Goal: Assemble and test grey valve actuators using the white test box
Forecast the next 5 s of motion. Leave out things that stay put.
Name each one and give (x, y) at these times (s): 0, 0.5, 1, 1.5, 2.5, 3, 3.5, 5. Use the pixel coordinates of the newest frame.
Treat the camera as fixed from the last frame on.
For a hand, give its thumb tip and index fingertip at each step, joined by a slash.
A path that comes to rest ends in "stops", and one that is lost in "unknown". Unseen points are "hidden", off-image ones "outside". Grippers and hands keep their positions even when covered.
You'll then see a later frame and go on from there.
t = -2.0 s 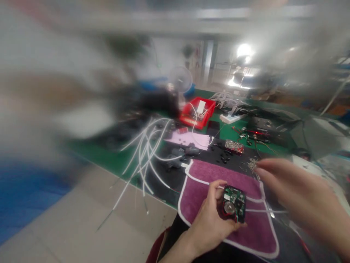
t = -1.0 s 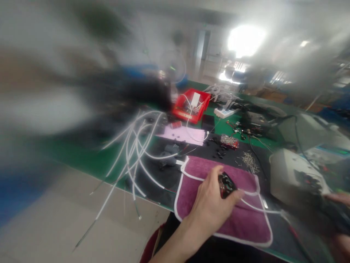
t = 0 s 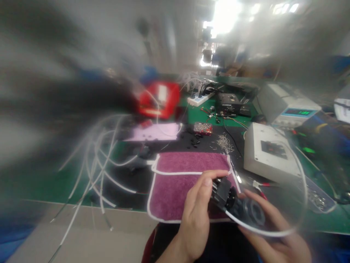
black actuator housing with white cable: (221, 193) (229, 209) (221, 203) (218, 199) (213, 196) (206, 180) (207, 180) (205, 176)
grey valve body: (249, 210) (248, 218) (244, 210) (240, 209) (235, 202) (213, 171) (216, 173) (213, 169)
left hand: (206, 178)/(225, 175) (216, 195)/(236, 187) (205, 188)/(227, 183) (202, 184)/(223, 183) (230, 206)/(217, 181) (209, 178)/(210, 169) (215, 180)/(211, 166) (209, 175)/(209, 167)
right hand: (241, 218)/(244, 196) (239, 227)/(239, 201) (236, 219)/(236, 194) (231, 222)/(232, 194) (246, 205)/(237, 208) unknown

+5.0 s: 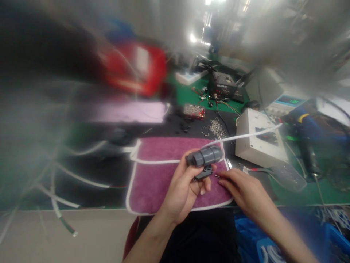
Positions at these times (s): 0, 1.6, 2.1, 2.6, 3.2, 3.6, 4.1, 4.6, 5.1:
grey valve body: (207, 157) (212, 157) (212, 157) (212, 157) (206, 156) (208, 158) (214, 162) stops
few small silver screws: (217, 176) (216, 184) (216, 184) (216, 184) (215, 179) stops
left hand: (203, 165)/(203, 156) (209, 168)/(202, 158) (209, 168)/(201, 156) (204, 166)/(200, 156) (205, 165)/(200, 155) (207, 167)/(200, 154) (212, 170)/(202, 155) stops

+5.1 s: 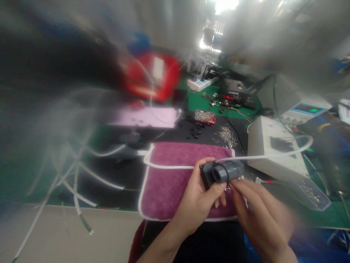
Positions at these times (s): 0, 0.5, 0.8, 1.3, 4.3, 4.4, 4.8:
black actuator housing with white cable: (208, 175) (205, 176) (210, 183) (221, 195) (227, 198) (227, 197) (219, 192)
grey valve body: (228, 172) (223, 173) (231, 192) (248, 211) (252, 213) (252, 212) (244, 205)
left hand: (225, 180)/(215, 163) (226, 184)/(213, 163) (233, 206)/(220, 169) (242, 233)/(234, 184) (247, 226)/(238, 183) (247, 226)/(239, 184) (240, 216)/(233, 178)
right hand: (237, 187)/(232, 183) (236, 190)/(231, 187) (243, 188)/(237, 188) (247, 189)/(251, 197) unknown

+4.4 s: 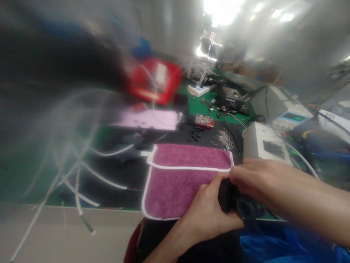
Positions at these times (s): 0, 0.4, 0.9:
black actuator housing with white cable: (227, 195) (220, 190) (210, 180)
grey valve body: (250, 207) (242, 201) (228, 181)
left hand: (246, 220)/(237, 183) (239, 211)/(232, 178) (234, 193)/(219, 168)
right hand: (244, 185)/(240, 189) (247, 170)/(248, 170) (274, 136)/(273, 137)

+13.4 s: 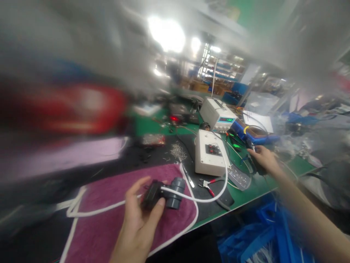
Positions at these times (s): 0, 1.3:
black actuator housing with white cable: (153, 195) (131, 220)
grey valve body: (175, 194) (152, 212)
left hand: (162, 195)/(151, 177) (131, 231)/(136, 196)

